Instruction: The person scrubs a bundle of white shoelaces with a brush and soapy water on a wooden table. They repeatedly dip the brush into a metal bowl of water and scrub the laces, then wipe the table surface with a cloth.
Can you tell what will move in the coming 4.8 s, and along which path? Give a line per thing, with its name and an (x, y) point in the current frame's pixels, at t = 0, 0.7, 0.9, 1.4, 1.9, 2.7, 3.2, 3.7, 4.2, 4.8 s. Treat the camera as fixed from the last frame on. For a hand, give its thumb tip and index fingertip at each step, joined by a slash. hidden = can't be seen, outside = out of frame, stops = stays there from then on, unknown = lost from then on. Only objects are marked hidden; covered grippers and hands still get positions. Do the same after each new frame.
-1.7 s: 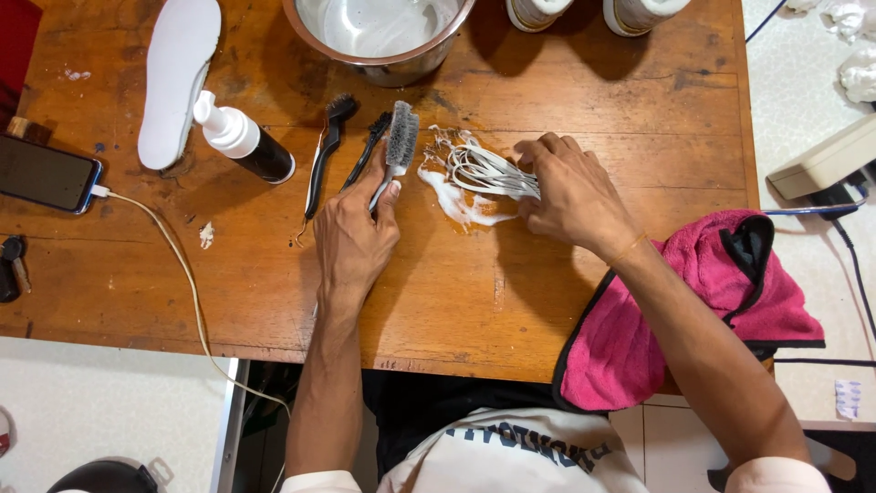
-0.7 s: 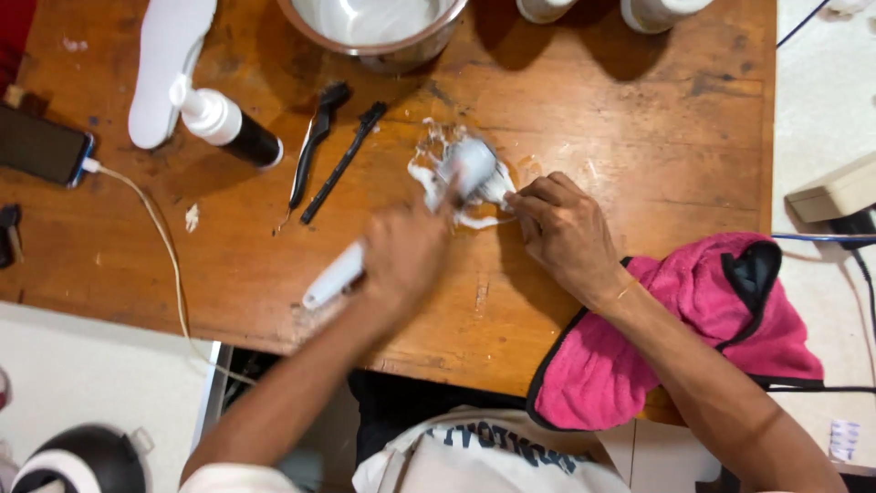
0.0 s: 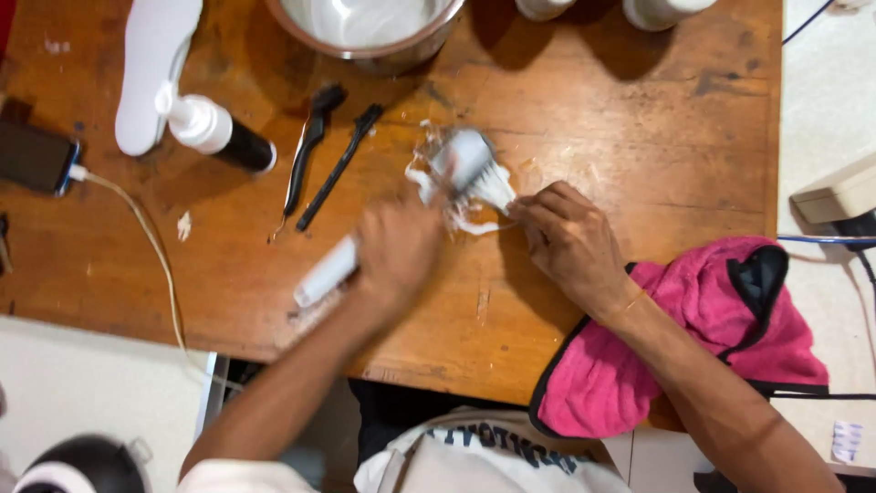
white-handled scrub brush: (464, 159) (465, 154) (488, 177) (484, 164) (490, 162) (445, 131) (444, 133) (447, 139) (444, 135) (495, 182)
bundle of white shoelaces: (493, 186) (491, 186) (460, 164) (496, 191) (497, 195) (481, 179) (482, 179) (482, 182) (483, 181) (463, 165)
left hand: (422, 220)/(449, 202) (423, 220)/(434, 198) (443, 235)/(470, 207) (436, 218)/(473, 176) (450, 226)/(466, 203) (414, 183)/(437, 130) (409, 187)/(436, 126) (411, 189)/(438, 136) (410, 181)/(432, 133) (450, 234)/(483, 186)

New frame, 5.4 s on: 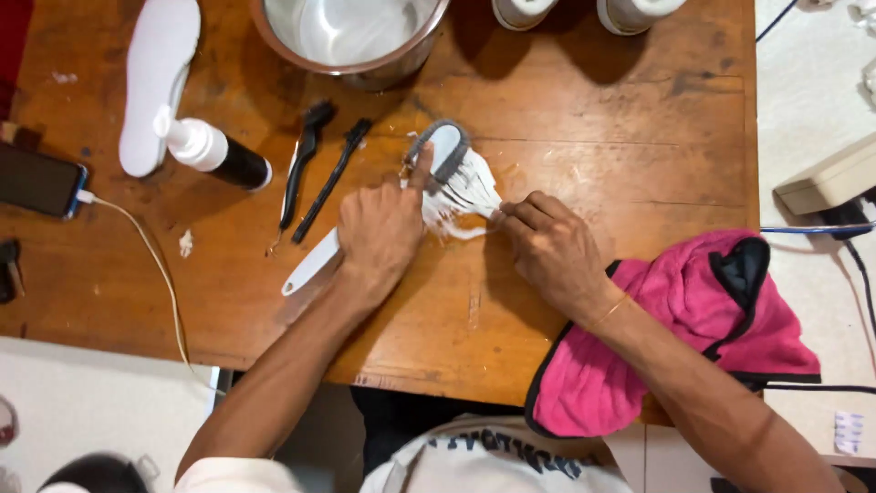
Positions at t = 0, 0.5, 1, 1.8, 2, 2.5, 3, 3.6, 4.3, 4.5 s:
white-handled scrub brush: (439, 151) (414, 144) (448, 159) (457, 168) (491, 192) (474, 175) (426, 144) (448, 158) (440, 149) (470, 186)
bundle of white shoelaces: (472, 189) (461, 183) (470, 191) (476, 197) (450, 172) (443, 174) (465, 185) (471, 192) (467, 188) (440, 167)
left hand: (407, 200)/(429, 153) (387, 198)/(400, 150) (410, 222)/(419, 218) (409, 222)/(434, 177) (443, 245)/(480, 189) (434, 235)/(457, 174) (394, 202)/(416, 137) (403, 226)/(428, 182) (404, 206)/(424, 146) (428, 248)/(452, 186)

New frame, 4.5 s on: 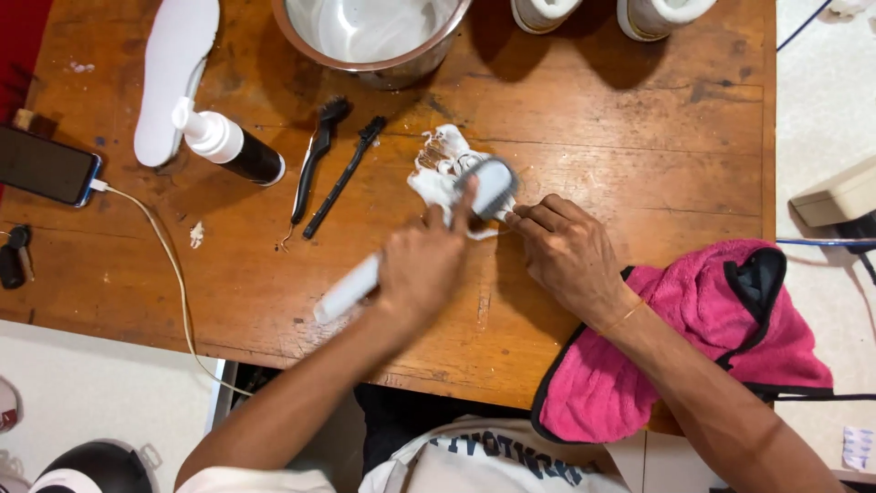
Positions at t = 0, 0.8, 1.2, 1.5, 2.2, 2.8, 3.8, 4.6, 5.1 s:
white-handled scrub brush: (489, 188) (496, 189) (437, 148) (451, 156) (465, 159) (449, 149) (435, 144) (443, 150) (435, 152)
bundle of white shoelaces: (458, 167) (464, 171) (481, 186) (484, 190) (489, 193) (483, 188) (478, 184) stops
left hand: (443, 248)/(470, 187) (463, 252)/(477, 188) (402, 204)/(417, 151) (409, 221)/(432, 157) (423, 215)/(447, 159) (416, 202)/(435, 150) (407, 198)/(418, 144) (418, 202)/(423, 161) (412, 203)/(420, 158)
right hand: (525, 221)/(511, 229) (517, 218)/(511, 230) (521, 219)/(512, 229) (516, 217)/(507, 228) (521, 219)/(509, 227) (521, 221)/(513, 231) (505, 225)/(506, 193) (512, 214)/(519, 204) (501, 210)/(503, 186)

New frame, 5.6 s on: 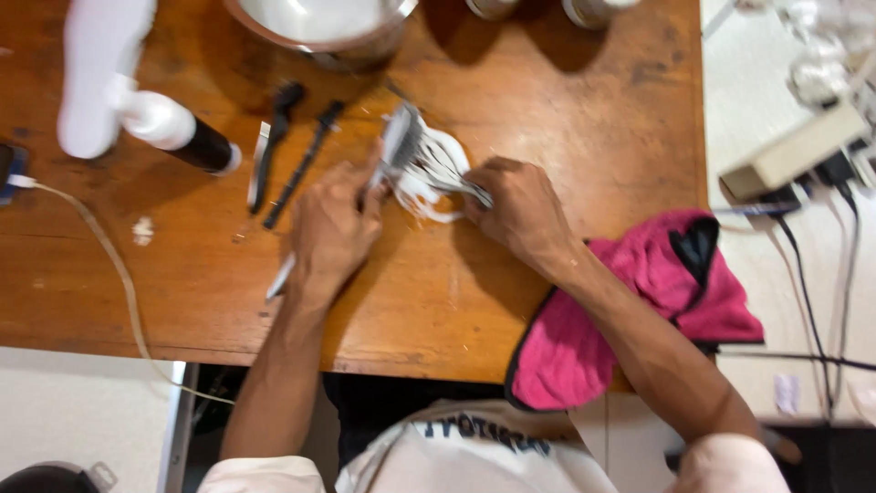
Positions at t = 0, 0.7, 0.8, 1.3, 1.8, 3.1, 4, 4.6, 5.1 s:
white-handled scrub brush: (398, 141) (401, 137) (401, 137) (401, 129) (407, 130) (403, 117) (455, 147) (444, 159) (456, 173)
bundle of white shoelaces: (441, 170) (452, 167) (450, 166) (443, 165) (443, 165) (442, 169) (422, 149) (463, 182) (426, 155)
left hand: (379, 188)/(383, 150) (377, 184)/(382, 143) (380, 183)/(383, 145) (380, 182)/(398, 144) (383, 180)/(406, 134) (378, 174)/(397, 121) (430, 214)/(422, 206) (411, 214)/(430, 194) (377, 166)/(396, 137)
right hand: (465, 202)/(465, 188) (469, 188)/(466, 157) (466, 191)/(470, 166) (470, 194)/(471, 181) (478, 193)/(474, 195) (483, 202)/(481, 197) stops

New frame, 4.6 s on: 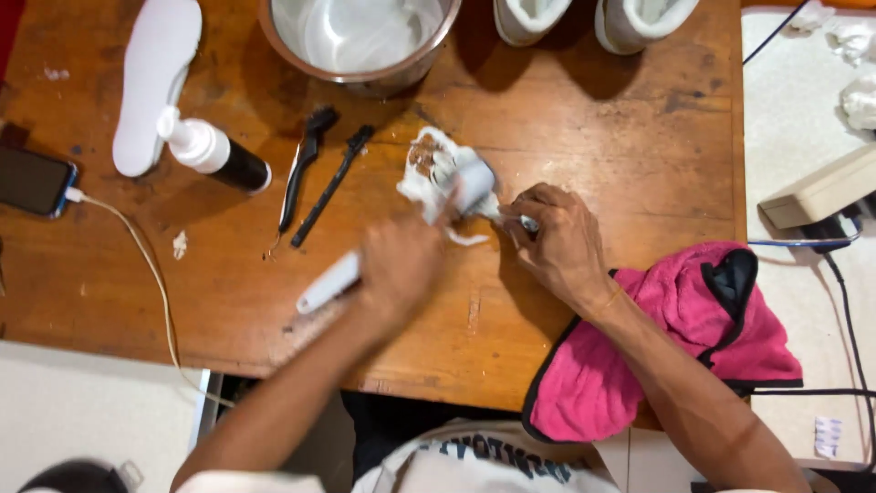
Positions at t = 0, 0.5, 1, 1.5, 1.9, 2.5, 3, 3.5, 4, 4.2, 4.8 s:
white-handled scrub brush: (467, 185) (478, 199) (482, 181) (442, 152) (470, 184) (436, 149) (473, 182) (490, 182) (424, 149) (430, 153) (433, 148)
bundle of white shoelaces: (486, 205) (449, 178) (447, 170) (477, 195) (485, 205) (473, 193) (488, 207) (455, 171) (473, 191) stops
left hand: (432, 239)/(452, 218) (401, 191)/(420, 161) (444, 243)/(472, 193) (406, 212)/(412, 205) (422, 219)/(437, 191) (409, 187)/(428, 152) (435, 238)/(459, 212) (446, 238)/(480, 192) (401, 201)/(424, 161) (396, 195)/(422, 151) (402, 195)/(425, 149)

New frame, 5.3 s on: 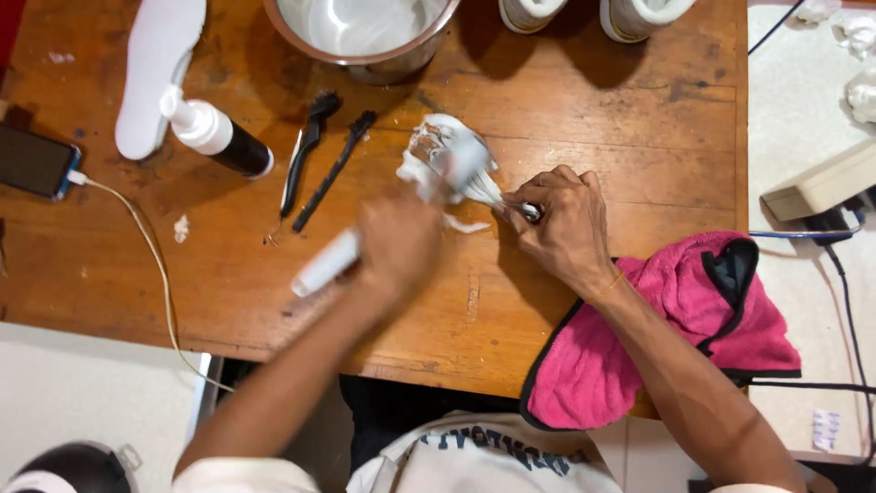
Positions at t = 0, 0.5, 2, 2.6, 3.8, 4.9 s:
white-handled scrub brush: (461, 162) (491, 173) (467, 161) (443, 151) (425, 130) (399, 116)
bundle of white shoelaces: (483, 189) (451, 158) (486, 192) (473, 181) (478, 180) (462, 156)
left hand: (416, 223)/(437, 208) (401, 174)/(425, 133) (424, 221)/(447, 194) (412, 198)/(430, 154) (410, 169)/(427, 156) (388, 163)/(410, 156)
right hand: (505, 211)/(504, 206) (512, 210)/(508, 210) (506, 214)/(506, 208) (506, 210)/(505, 205) (492, 215)/(503, 191) (485, 203)/(499, 188)

